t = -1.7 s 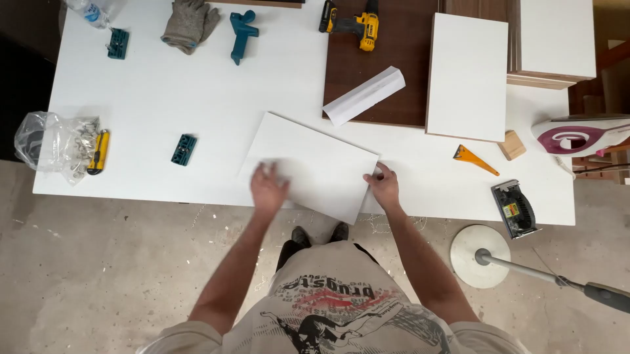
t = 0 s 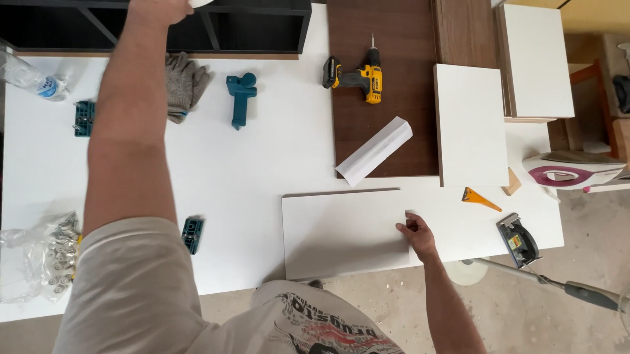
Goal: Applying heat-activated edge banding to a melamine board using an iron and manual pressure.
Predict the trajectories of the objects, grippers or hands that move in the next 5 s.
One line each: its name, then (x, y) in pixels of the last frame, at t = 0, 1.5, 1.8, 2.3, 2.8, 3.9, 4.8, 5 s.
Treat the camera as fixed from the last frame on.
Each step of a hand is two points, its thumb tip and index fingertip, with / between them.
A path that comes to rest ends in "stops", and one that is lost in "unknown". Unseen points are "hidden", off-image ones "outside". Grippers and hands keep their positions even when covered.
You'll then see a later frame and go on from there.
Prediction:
roll of white edge banding: hidden (278, 225) (261, 208) (241, 206) (239, 211) (268, 272) (265, 240) (251, 219)
curled white edge banding strip: hidden hidden hidden hidden (334, 190) (289, 133) (234, 147) (234, 147)
right hand: (396, 225)/(406, 216) (402, 198)/(404, 195) (405, 198)/(406, 197) (406, 197)/(405, 196) (418, 202)/(415, 201) (321, 159)/(319, 147) (398, 208)/(396, 208) (405, 202)/(403, 202)

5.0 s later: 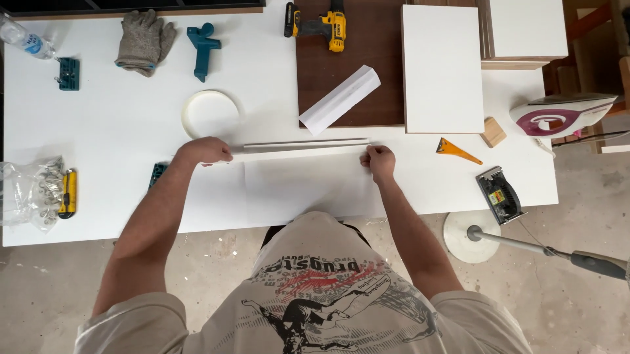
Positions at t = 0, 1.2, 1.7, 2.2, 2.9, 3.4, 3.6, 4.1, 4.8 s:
roll of white edge banding: (209, 159) (200, 150) (196, 179) (193, 172) (169, 187) (162, 210) (188, 200) (248, 196) (204, 156)
curled white edge banding strip: hidden (277, 177) (283, 102) (246, 103) (265, 93) (293, 26) (248, 55) (218, 74) (218, 74)
left hand: (230, 158)/(226, 160) (234, 141)/(230, 146) (191, 166)/(191, 164) (179, 167)/(183, 167) (182, 171)/(189, 174) (165, 184)/(170, 184) (194, 182)/(200, 177) (267, 190)/(267, 188) (240, 150)/(234, 150)
right hand: (370, 147)/(369, 149) (318, 182)/(322, 184) (359, 62)/(363, 66) (310, 75)/(312, 79) (316, 29)/(312, 36) (310, 9)/(310, 14) (250, 70)/(255, 55) (273, 184)/(275, 184) (369, 142)/(368, 144)

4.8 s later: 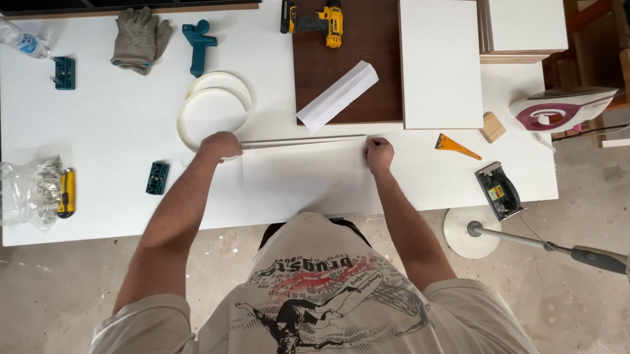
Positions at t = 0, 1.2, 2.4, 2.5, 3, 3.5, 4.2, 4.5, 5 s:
roll of white edge banding: (205, 156) (202, 155) (221, 201) (229, 200) (210, 167) (196, 155) (215, 154) (234, 169) (180, 191)
curled white edge banding strip: hidden (276, 185) (241, 46) stops
curled white edge banding strip: hidden hidden hidden hidden hidden hidden (290, 183) (323, 130) (305, 111)
left hand: (241, 150)/(235, 150) (234, 146)/(232, 151) (236, 187)/(239, 182) (244, 187)/(247, 184) (227, 163)/(226, 163) (228, 148)/(227, 147) (250, 147)/(246, 150) (228, 164)/(231, 168) (201, 179)/(201, 175)
right hand: (370, 141)/(368, 142) (318, 210)/(318, 209) (238, 183)/(242, 178) (254, 177)/(256, 177) (365, 144)/(365, 146) (368, 142)/(367, 145) (345, 188)/(345, 191) (421, 106)/(423, 110) (390, 56)/(391, 60)

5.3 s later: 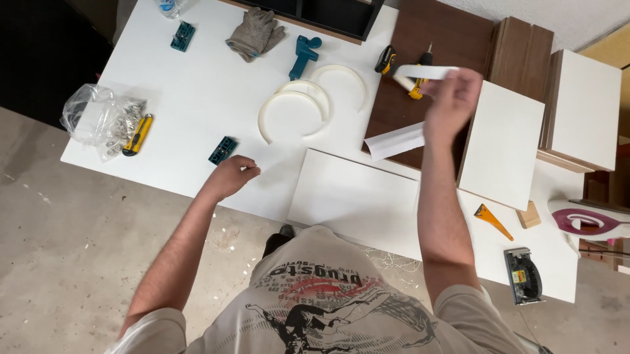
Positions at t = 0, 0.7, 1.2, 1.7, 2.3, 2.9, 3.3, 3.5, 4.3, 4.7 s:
roll of white edge banding: (239, 177) (307, 184) (280, 158) (263, 142) (267, 142) (296, 137) (289, 172) (289, 182) (282, 182) (258, 145)
curled white edge banding strip: (413, 72) (345, 69) stops
curled white edge banding strip: hidden hidden hidden hidden hidden (370, 181) (456, 129) (389, 93) (317, 72) (317, 72)
left hand: (260, 173)/(257, 169) (320, 183)/(318, 178) (300, 161)/(295, 159) (294, 146)/(290, 144) (298, 141)/(292, 143) (326, 143)/(317, 142) (300, 157)/(304, 152) (301, 172)/(304, 164) (305, 175)/(304, 175) (286, 147)/(281, 148)
right hand: (455, 77)/(454, 76) (329, 179)/(329, 178) (413, 189)/(412, 190) (417, 185)/(416, 187) (419, 186)/(417, 187) (454, 198)/(456, 198) (483, 137)/(486, 138) (417, 101)/(419, 97) (371, 183)/(372, 183) (414, 186)/(413, 187)

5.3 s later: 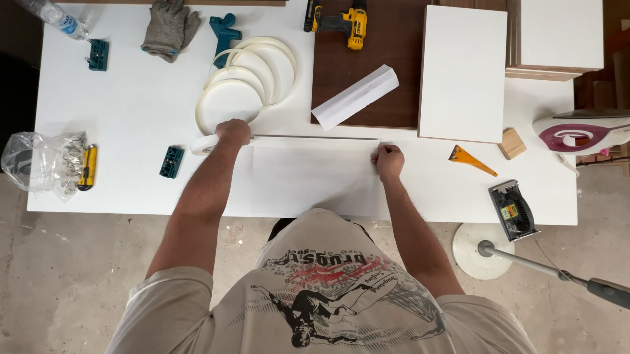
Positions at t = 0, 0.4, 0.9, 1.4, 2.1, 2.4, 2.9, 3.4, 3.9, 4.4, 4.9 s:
roll of white edge banding: (210, 144) (214, 145) (228, 133) (268, 173) (205, 153) (185, 157) (173, 182) (225, 194) (376, 194) (528, 215) (538, 200)
curled white edge banding strip: hidden hidden (291, 177) (347, 149) (346, 123) (313, 152) (338, 41) (260, 45) stops
left hand: (245, 137)/(240, 135) (244, 133)/(241, 135) (261, 133)/(257, 136) (252, 172)/(255, 173) (224, 144)/(225, 139) (205, 145)/(205, 142) (173, 164)/(175, 160) (231, 175)/(234, 171) (389, 183)/(390, 181) (537, 197)/(525, 201) (575, 68)/(577, 62)
right hand: (381, 147)/(381, 148) (382, 147)/(381, 148) (327, 200)/(327, 198) (437, 131)/(439, 131) (441, 110)/(445, 115) (362, 164)/(367, 165) (329, 39)/(328, 37) (264, 170)/(265, 167) (390, 198)/(393, 196) (534, 213)/(518, 208) (553, 197)/(539, 201)

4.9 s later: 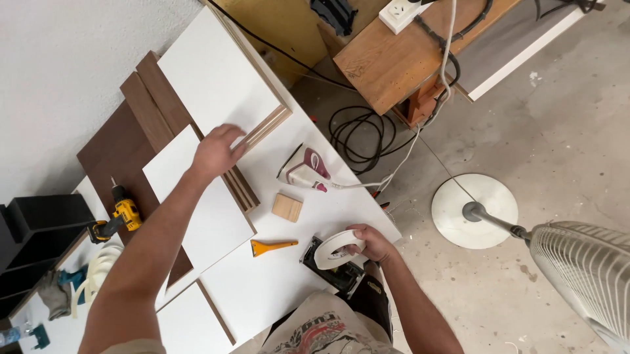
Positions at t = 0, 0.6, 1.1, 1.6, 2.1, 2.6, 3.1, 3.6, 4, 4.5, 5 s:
roll of white edge banding: (340, 249) (342, 242) (342, 242) (341, 242) (340, 242) (343, 238) (329, 254) (216, 308) (198, 331) (198, 346) outside
left hand: (245, 144)/(245, 136) (272, 120)/(277, 96) (272, 119)/(275, 98) (286, 123)/(286, 104) (290, 128)/(290, 109) (295, 117)/(298, 104) (264, 227)/(269, 218) (200, 316)/(214, 304) (187, 326)/(195, 322) (174, 344)/(180, 343) outside
right hand: (354, 234)/(347, 244) (357, 226)/(351, 241) (356, 226)/(350, 240) (355, 227)/(349, 240) (355, 227)/(348, 241) (358, 222)/(353, 239) (336, 230)/(337, 250) (220, 301)/(224, 294) (195, 317)/(198, 314) (216, 314)/(211, 322) (181, 342)/(186, 334)

